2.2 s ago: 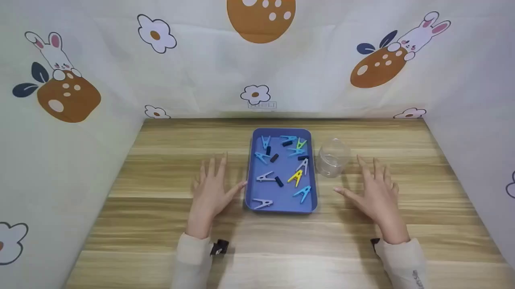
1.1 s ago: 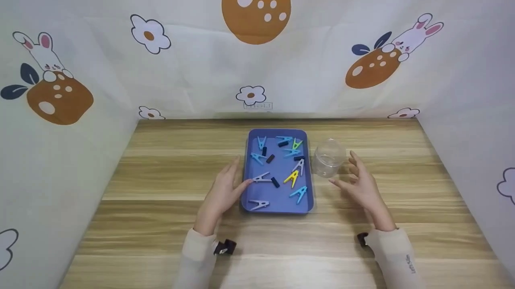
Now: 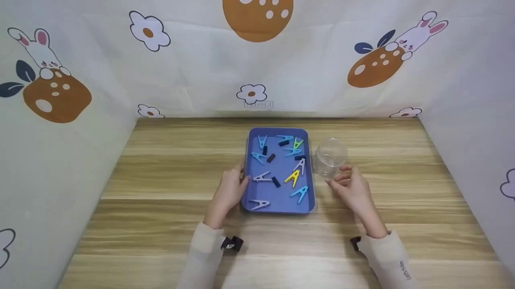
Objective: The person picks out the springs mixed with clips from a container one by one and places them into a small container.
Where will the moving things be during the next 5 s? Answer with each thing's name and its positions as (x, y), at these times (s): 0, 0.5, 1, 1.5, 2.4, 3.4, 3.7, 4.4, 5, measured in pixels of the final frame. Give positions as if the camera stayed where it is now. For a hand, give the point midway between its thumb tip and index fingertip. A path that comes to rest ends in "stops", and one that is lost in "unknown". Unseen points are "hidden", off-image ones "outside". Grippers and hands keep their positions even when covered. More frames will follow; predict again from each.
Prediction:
left hand: (245, 171) (249, 178) (252, 190) stops
right hand: (331, 178) (314, 181) (295, 183) (280, 183) (275, 185) (271, 184) (270, 184) (273, 179) (277, 178)

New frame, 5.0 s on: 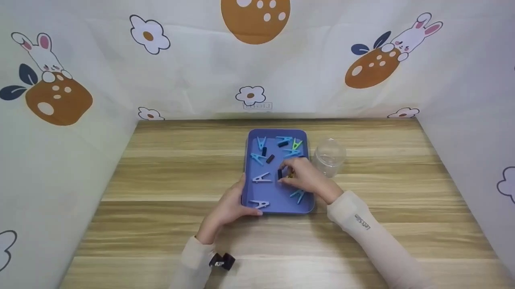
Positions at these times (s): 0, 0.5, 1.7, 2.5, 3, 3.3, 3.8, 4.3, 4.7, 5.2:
small black spring: (280, 174) (283, 173) (299, 164) (311, 158) (317, 157) (323, 155) (331, 153) (337, 152) stops
right hand: (276, 178) (279, 178) (295, 167) (308, 162) (315, 160) (321, 159) (329, 157) (334, 157) stops

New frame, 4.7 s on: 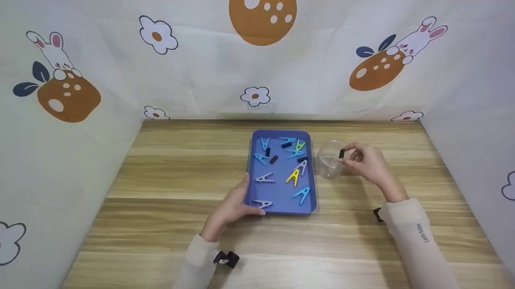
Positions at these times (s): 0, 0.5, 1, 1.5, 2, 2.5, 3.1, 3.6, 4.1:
right hand: (339, 158) (338, 158) (339, 158) (338, 155) (332, 155) (323, 155) (313, 156) (302, 155) (296, 154)

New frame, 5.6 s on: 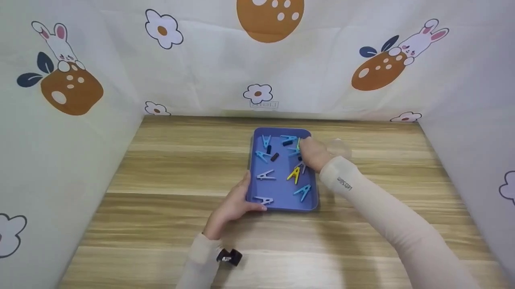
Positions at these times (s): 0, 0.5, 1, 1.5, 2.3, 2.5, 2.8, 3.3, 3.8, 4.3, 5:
small black spring: (301, 158) (300, 156) (296, 155) (295, 152) (290, 148) (290, 148) (291, 147) (294, 145) (299, 143) (307, 142) (319, 138)
right hand: (302, 154) (302, 154) (299, 157) (296, 156) (291, 153) (290, 153) (290, 152) (294, 152) (299, 151) (307, 149) (319, 146)

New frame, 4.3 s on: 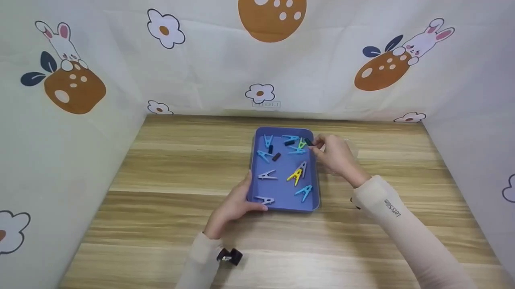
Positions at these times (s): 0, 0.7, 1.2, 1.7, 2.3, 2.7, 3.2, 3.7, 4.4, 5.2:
small black spring: (309, 142) (321, 138) (330, 136) (341, 137) (348, 142) (349, 146) (348, 148) (343, 151) (339, 161) (335, 173)
right hand: (309, 150) (320, 146) (330, 145) (340, 145) (346, 150) (349, 154) (347, 157) (345, 159) (345, 156) (346, 150)

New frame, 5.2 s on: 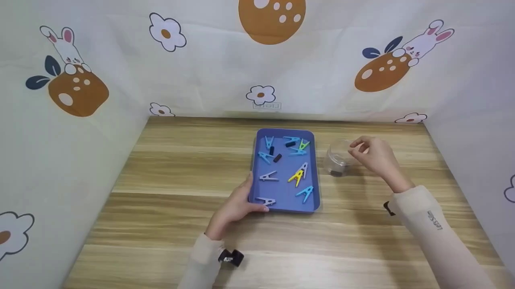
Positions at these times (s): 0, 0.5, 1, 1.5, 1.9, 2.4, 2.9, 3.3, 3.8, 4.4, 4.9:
right hand: (347, 151) (340, 152) (334, 150) (321, 148) (311, 148) (302, 150) (296, 153) (291, 156) (286, 160) (281, 162) (278, 162)

